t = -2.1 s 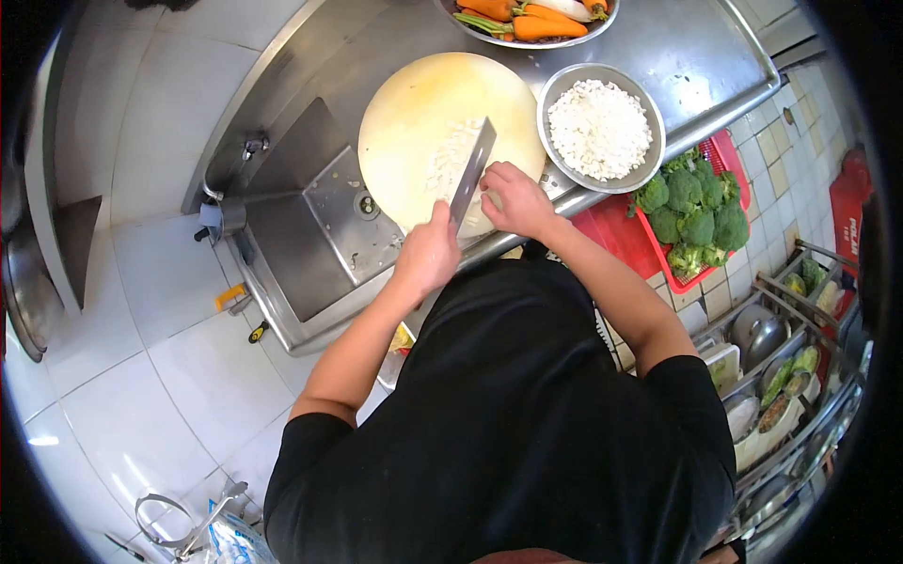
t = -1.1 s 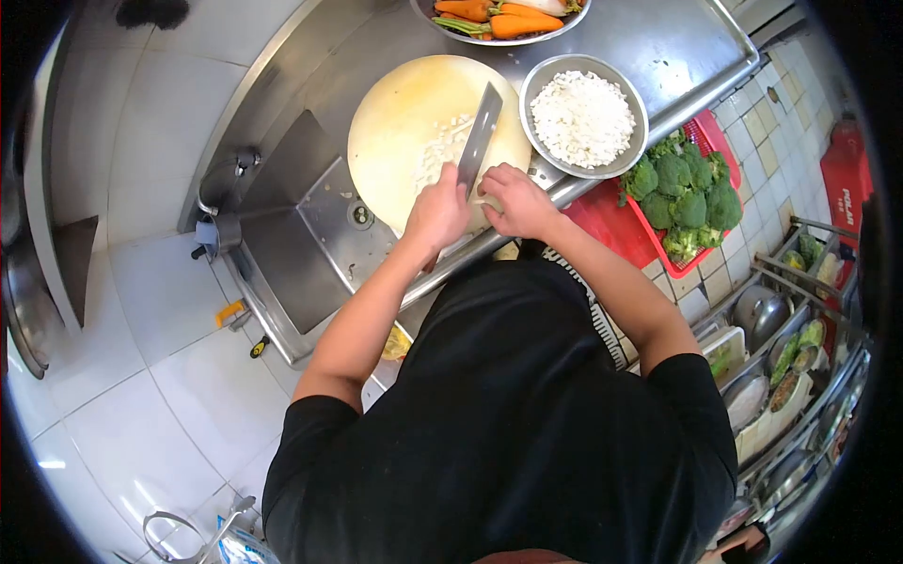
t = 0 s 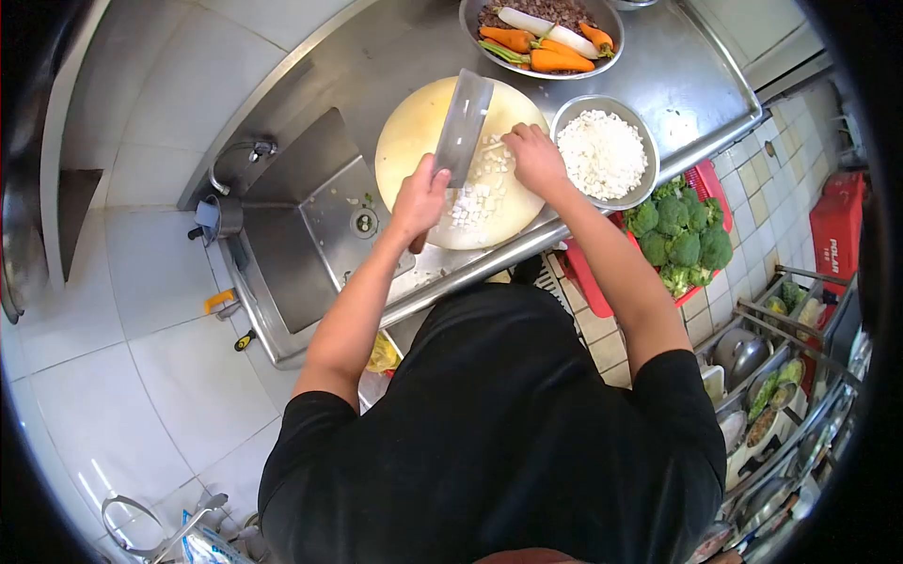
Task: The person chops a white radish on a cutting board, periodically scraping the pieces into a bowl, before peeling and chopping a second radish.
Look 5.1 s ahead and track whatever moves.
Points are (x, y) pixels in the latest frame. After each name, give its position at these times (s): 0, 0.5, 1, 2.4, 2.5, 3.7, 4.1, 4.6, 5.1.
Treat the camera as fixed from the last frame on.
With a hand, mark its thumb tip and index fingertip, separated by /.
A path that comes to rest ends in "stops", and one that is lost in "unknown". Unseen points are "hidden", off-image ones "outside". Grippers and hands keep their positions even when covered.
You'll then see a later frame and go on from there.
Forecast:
steel cleaver with wooden handle: (459, 137) (467, 224) (443, 191) (462, 225) (457, 224) (334, 215) (342, 231) (356, 185) (383, 197)
pile of diced white radish: (478, 190) (478, 190) (478, 190) (478, 190) (478, 190) (478, 190) (478, 190) (478, 190) (465, 167)
left hand: (446, 173)/(438, 171) (433, 245)/(433, 237) (419, 213)/(412, 208) (428, 257)/(429, 244) (424, 254)/(431, 233) (317, 241)/(319, 242) (326, 257)/(328, 254) (344, 211)/(347, 213) (369, 220)/(374, 223)
right hand: (520, 152)/(509, 142) (517, 125)/(516, 118) (485, 217)/(488, 208) (496, 220)/(493, 217) (499, 217)/(496, 213) (446, 274)/(447, 270) (443, 275)/(450, 271) (437, 274)/(451, 274) (473, 184)/(501, 150)

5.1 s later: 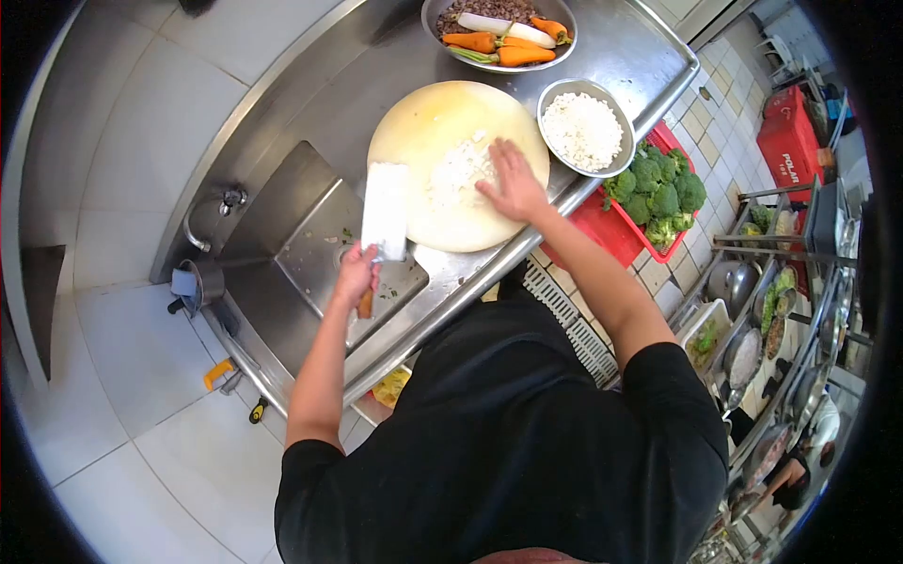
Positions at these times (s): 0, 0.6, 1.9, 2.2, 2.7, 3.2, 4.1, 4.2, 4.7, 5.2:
steel cleaver with wooden handle: (384, 217) (463, 210) (414, 143) (424, 191) (396, 193) (498, 190) (439, 198) (429, 204) (421, 211) (402, 249)
long white radish: (505, 28) (505, 28) (505, 28) (505, 28) (505, 28) (505, 28) (499, 22) (496, 22) outside (283, 225)
pile of diced white radish: (461, 169) (463, 171) (459, 162) (470, 173) (452, 181) (505, 140) hidden hidden hidden hidden
left hand: (374, 244)/(379, 246) (469, 240)/(473, 242) (400, 194)/(398, 171) (406, 227)/(405, 219) (378, 216)/(381, 225) (494, 214)/(497, 223) (432, 238)/(423, 242) (430, 244)/(421, 248) (423, 251)/(415, 252) (411, 287)/(403, 281)
right hand: (478, 182)/(495, 146) (449, 194)/(469, 159) (462, 187)/(469, 152) (492, 205)/(508, 155) (437, 190)/(455, 151) (490, 142)/(506, 119) (517, 39)/(519, 23) (515, 41)/(520, 25) (478, 8)/outside (325, 224)/(281, 177)

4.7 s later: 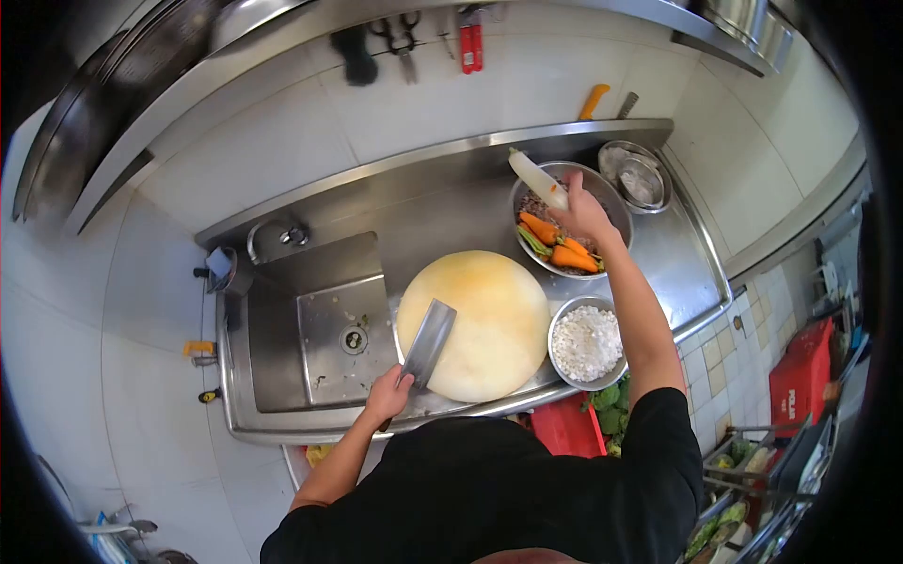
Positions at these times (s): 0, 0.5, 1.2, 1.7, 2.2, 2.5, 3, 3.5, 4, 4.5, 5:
steel cleaver with wooden handle: (426, 347) (397, 365) (420, 342) (398, 340) (399, 342) (426, 284) (429, 318) (439, 322) (452, 320) (433, 328) (399, 343)
long white radish: (543, 183) (320, 301) (450, 292) (478, 324) (474, 331) (475, 329) (505, 306) (512, 359) (504, 368) (519, 337) (481, 322)
left hand: (411, 377)/(405, 373) (387, 396)/(384, 387) (391, 369)/(394, 361) (378, 363)/(378, 354) (378, 366)/(374, 357) (404, 330)/(400, 319) (405, 345)/(402, 334) (417, 346)/(411, 339) (427, 359)/(422, 351) (407, 355)/(405, 349) (375, 371)/(376, 363)
right hand: (551, 212)/(565, 185) (353, 318)/(342, 263) (475, 288)/(467, 267) (488, 353)/(499, 315) (483, 349)/(488, 322) (478, 343)/(482, 320) (485, 323)/(499, 300) (543, 369)/(548, 362) (529, 389)/(538, 382) (555, 324)/(570, 315) (485, 288)/(500, 265)

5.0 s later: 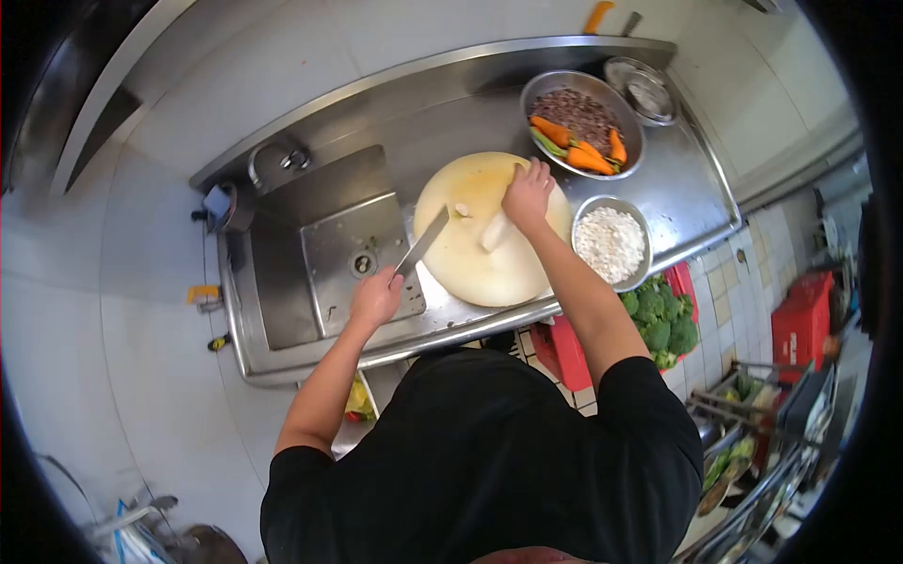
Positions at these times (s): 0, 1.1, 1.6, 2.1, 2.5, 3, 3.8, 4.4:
steel cleaver with wooden handle: (419, 247) (314, 409) (331, 364) (475, 261) (485, 261) (477, 256) (498, 251) (507, 244)
long white radish: (505, 217) (492, 231) (510, 211) (496, 257) (510, 243) (492, 243) (514, 256) (522, 247)
left hand: (396, 279)/(396, 271) (316, 437)/(310, 429) (332, 395)/(329, 386) (455, 299)/(446, 295) (452, 306)/(450, 289) (451, 285)/(445, 275) (463, 289)/(463, 274) (475, 276)/(472, 263)
right hand: (503, 187)/(517, 164) (327, 425)/(312, 413) (481, 216)/(523, 217) (506, 270)/(504, 251) stops

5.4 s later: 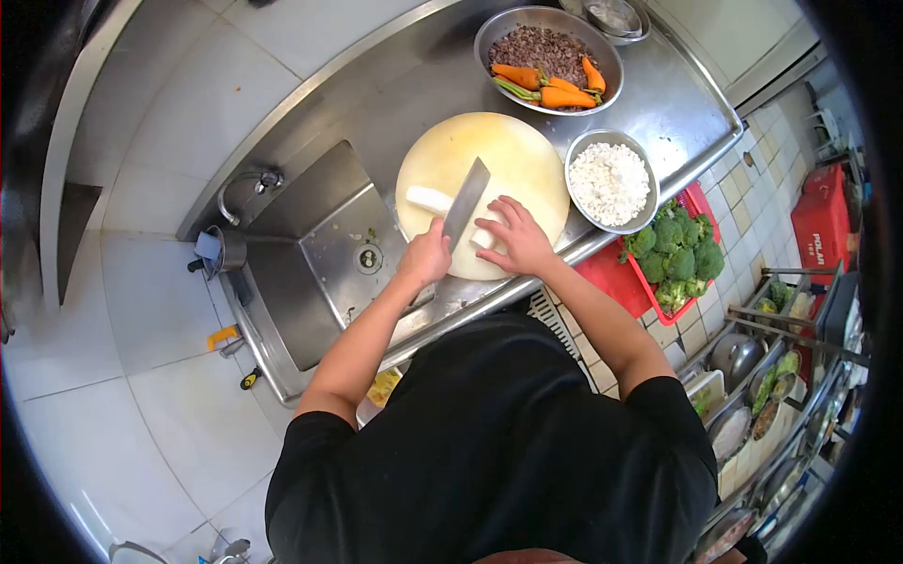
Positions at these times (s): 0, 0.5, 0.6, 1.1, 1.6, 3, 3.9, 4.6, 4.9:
steel cleaver with wooden handle: (463, 207) (468, 232) (474, 233) (488, 230) (479, 244) (487, 245) (504, 235) (487, 218) (486, 228)
long white radish: (488, 230) (486, 250) (486, 251) (490, 250) (491, 252) (497, 254) (507, 252) (507, 246) (499, 252)
left hand: (447, 239)/(440, 228) (446, 277)/(442, 262) (450, 281)/(446, 263) (463, 282)/(458, 264) (454, 290)/(449, 274) (468, 288)/(459, 275) (482, 279)/(476, 266) (469, 254)/(460, 242) (472, 267)/(463, 255)
right hand: (480, 253)/(486, 224) (489, 265)/(488, 250) (488, 262)/(488, 249) (491, 258)/(488, 246) (494, 254)/(492, 245) (502, 253)/(499, 247) (510, 253)/(504, 247) (509, 255)/(509, 245) (503, 256)/(493, 242)

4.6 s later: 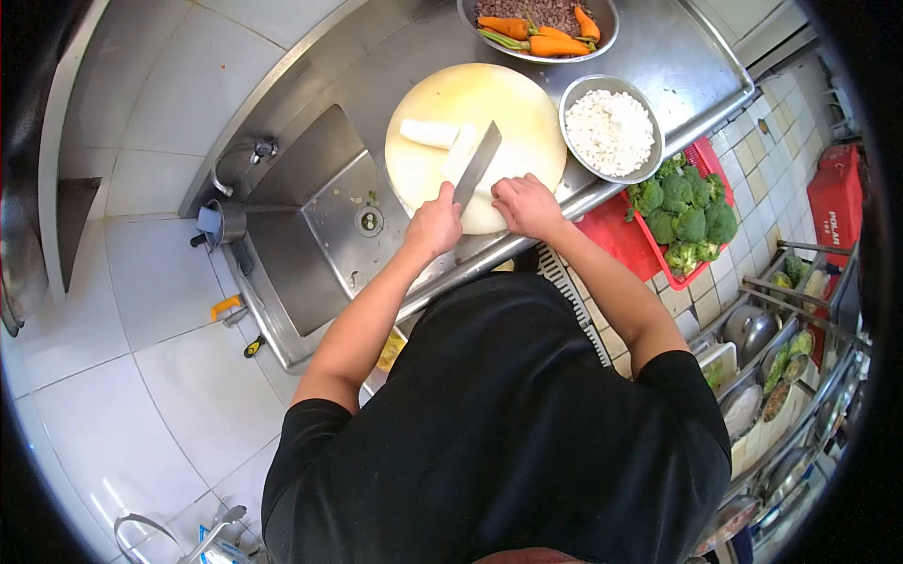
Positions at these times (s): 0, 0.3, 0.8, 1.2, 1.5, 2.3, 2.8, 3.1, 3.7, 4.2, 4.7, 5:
steel cleaver with wooden handle: (474, 169) (473, 179) (468, 190) (461, 203) (473, 191) (477, 180) (482, 190) (485, 192) (475, 175) (478, 218) (459, 245) (454, 232)
long white radish: (497, 197) (489, 204) (483, 198) (481, 201) (484, 201) (487, 210) (488, 207) (492, 207) (462, 166) stops
left hand: (457, 207)/(447, 195) (459, 220)/(450, 208) (449, 235)/(441, 224) (442, 250)/(435, 239) (446, 245)/(444, 227) (460, 222)/(451, 214) (461, 236)/(452, 224) (466, 234)/(457, 223) (453, 219)/(444, 209) (450, 259)/(447, 236) (419, 278)/(419, 261) (428, 265)/(424, 260)
right hand: (499, 207)/(499, 197) (493, 208)/(482, 194) (492, 196)/(483, 191) (490, 196)/(481, 189) (486, 197)/(481, 188) (496, 211)/(491, 200) (495, 206)/(491, 196) (500, 201)/(497, 198) (511, 199)/(507, 190) (492, 187)/(481, 156) (498, 193)/(496, 186) (529, 155)/(529, 144)

